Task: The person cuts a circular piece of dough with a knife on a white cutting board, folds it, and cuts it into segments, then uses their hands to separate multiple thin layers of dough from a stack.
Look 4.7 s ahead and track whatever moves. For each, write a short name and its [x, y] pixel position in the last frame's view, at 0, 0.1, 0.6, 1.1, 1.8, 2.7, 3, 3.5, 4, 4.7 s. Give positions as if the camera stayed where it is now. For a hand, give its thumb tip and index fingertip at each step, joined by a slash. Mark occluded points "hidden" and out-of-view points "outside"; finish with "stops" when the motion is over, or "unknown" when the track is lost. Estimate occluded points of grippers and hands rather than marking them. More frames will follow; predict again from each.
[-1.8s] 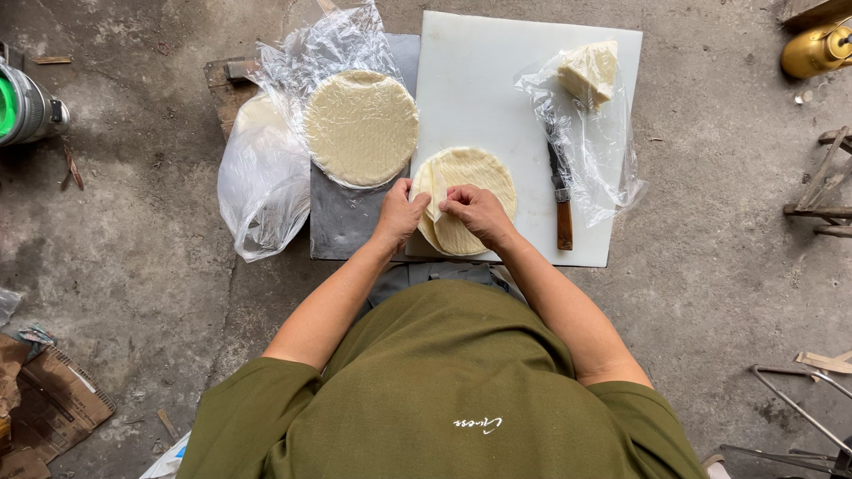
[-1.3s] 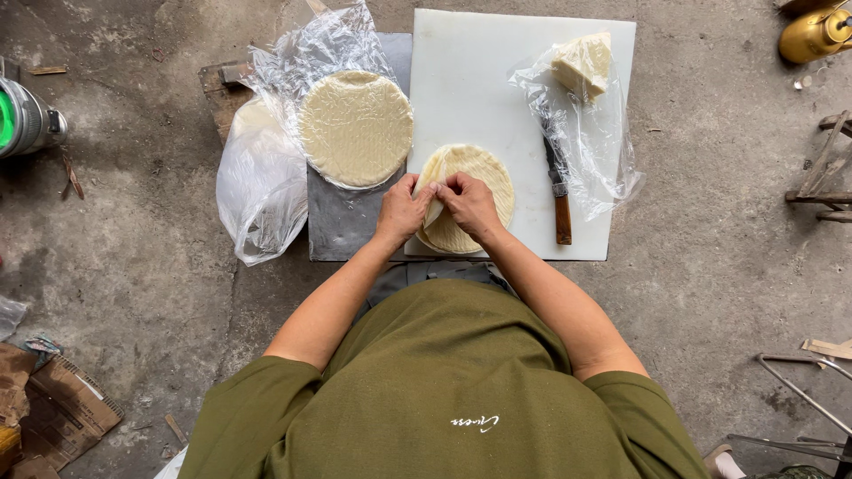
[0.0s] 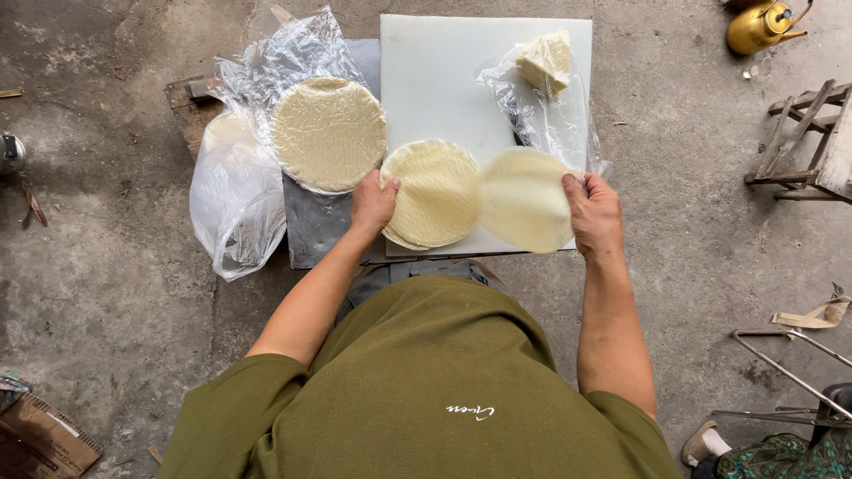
dough wedges on clear plastic wrap: [543, 69] [543, 69] [543, 69] [543, 69] [543, 69] [543, 69] [543, 69] [543, 69] [543, 69] [530, 43]
thin round dough sheet: [528, 200] [532, 189] [508, 135] [425, 188] [429, 187] [426, 180] [424, 180] [426, 175] [422, 183] [427, 188]
left hand: [397, 179]/[386, 180] [397, 179]/[387, 179] [409, 172]/[397, 167] [399, 187]/[402, 187] [403, 203]/[403, 186] [411, 205]/[411, 193] [398, 194]/[404, 199] [391, 193]/[399, 195] [403, 184]/[398, 180] [394, 193]/[372, 174]
right hand: [569, 173]/[563, 174] [577, 164]/[571, 168] [510, 150]/[519, 138] [439, 218]/[442, 210] [419, 209]/[416, 209] [416, 204]/[411, 206] [419, 199]/[420, 205] [431, 185]/[432, 194] [427, 190]/[430, 191] [531, 77]/[543, 9]

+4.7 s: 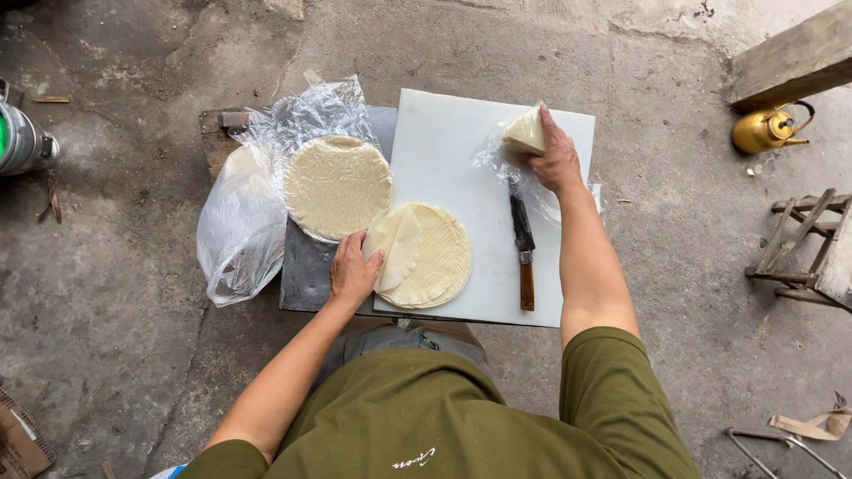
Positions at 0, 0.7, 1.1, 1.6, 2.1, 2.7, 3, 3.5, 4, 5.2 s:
stack of round dough sheets: [421, 255] [419, 250] [413, 255] [407, 260] [405, 262] [403, 253] [388, 246] [388, 241] [389, 238] [402, 247]
dough wedges on clear plastic wrap: [526, 136] [455, 119] stops
knife with wooden handle: [523, 245] [525, 235] [522, 241] [490, 138] stops
thin round dough sheet: [415, 253] [414, 248] [408, 253] [408, 258] [415, 260] [443, 249] [469, 265] [558, 302] [507, 259] [533, 263]
thin round dough sheet: hidden hidden hidden hidden hidden hidden hidden hidden [389, 236] [484, 283]
left hand: [382, 254]/[364, 233] [384, 250]/[376, 241] [387, 249]/[383, 235] [391, 251]/[388, 236] [395, 257]/[397, 239] [383, 245]/[381, 230] [369, 244]/[364, 230] [355, 236]/[343, 223] [344, 229]/[335, 214] [453, 288]/[457, 274]
right hand: [527, 161]/[543, 105] [506, 269]/[534, 247] [505, 288]/[528, 269] [425, 212]/[440, 212] [416, 238]/[418, 238] [475, 237]/[470, 240] [513, 251]/[509, 253] [603, 285]/[596, 290] [458, 269]/[469, 259] [478, 295]/[481, 253]

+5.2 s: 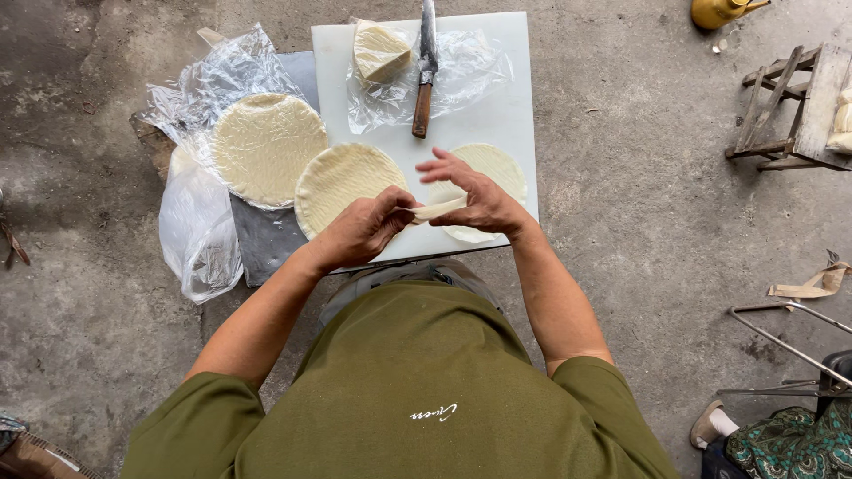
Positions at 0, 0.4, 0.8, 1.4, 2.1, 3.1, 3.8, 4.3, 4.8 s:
stack of round dough sheets: [349, 193] [349, 193] [349, 193] [349, 193] [349, 193] [343, 198] [332, 199] [333, 198] [324, 206]
thin round dough sheet: [434, 210] [477, 188] [484, 187] [476, 188] [482, 188] [428, 201] stops
left hand: [405, 222]/[406, 207] [435, 177]/[431, 176] [433, 189]/[427, 194] [424, 195]/[422, 200] [429, 210]/[418, 186] [315, 204]/[316, 198] [325, 201]/[330, 202] [329, 208]/[334, 207] [313, 189]/[318, 198]
right hand: [435, 225]/[429, 182] [500, 172]/[501, 169] [500, 169]/[512, 150] [502, 185]/[511, 159] [510, 204]/[522, 163] [353, 208]/[356, 197] [329, 195]/[336, 197] [333, 188]/[342, 188] [331, 201]/[338, 199]

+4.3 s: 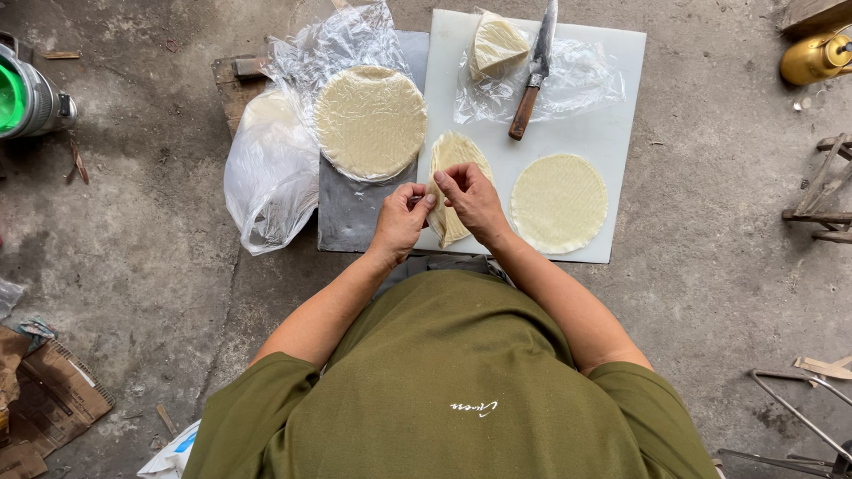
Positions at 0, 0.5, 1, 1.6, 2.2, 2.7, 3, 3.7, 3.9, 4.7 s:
stack of round dough sheets: [459, 188] [450, 193] [460, 188] [451, 192] [443, 176] [435, 187] [428, 187] stops
thin round dough sheet: hidden hidden [462, 183] [456, 188] [465, 173] [452, 183] [451, 179] [521, 180] [573, 200] [565, 202]
left hand: [432, 194]/[434, 195] [422, 173]/[421, 183] [442, 189]/[440, 193] [439, 175]/[438, 180] [420, 181]/[415, 194] [409, 192]/[403, 190] [402, 179]/[406, 172] [389, 185]/[394, 182] [387, 184]/[389, 184] [402, 220]/[379, 195]
right hand: [443, 176]/[446, 177] [438, 188]/[442, 188] [459, 167]/[458, 170] [464, 174]/[464, 176] [487, 169]/[479, 172] [457, 165]/[454, 166] [468, 161]/[469, 170] [576, 172]/[568, 178] [638, 192]/[625, 197] [528, 208]/[536, 207]

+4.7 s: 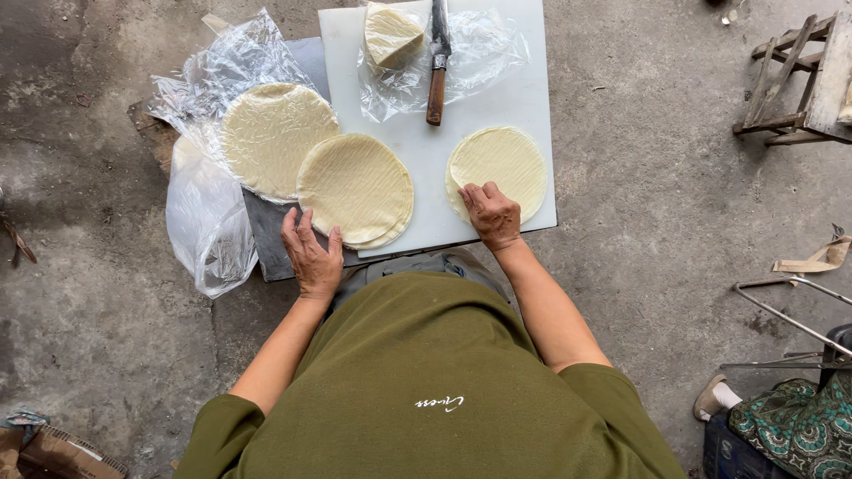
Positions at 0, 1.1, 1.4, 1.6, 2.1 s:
left hand: [338, 229]/[307, 210] [361, 234]/[357, 221] [341, 225]/[334, 225] [317, 212]/[327, 207] [347, 222]/[346, 214]
right hand: [461, 190]/[469, 187] [383, 237]/[375, 224] [374, 213]/[375, 210] [374, 218]/[376, 213] [348, 204]/[352, 202]

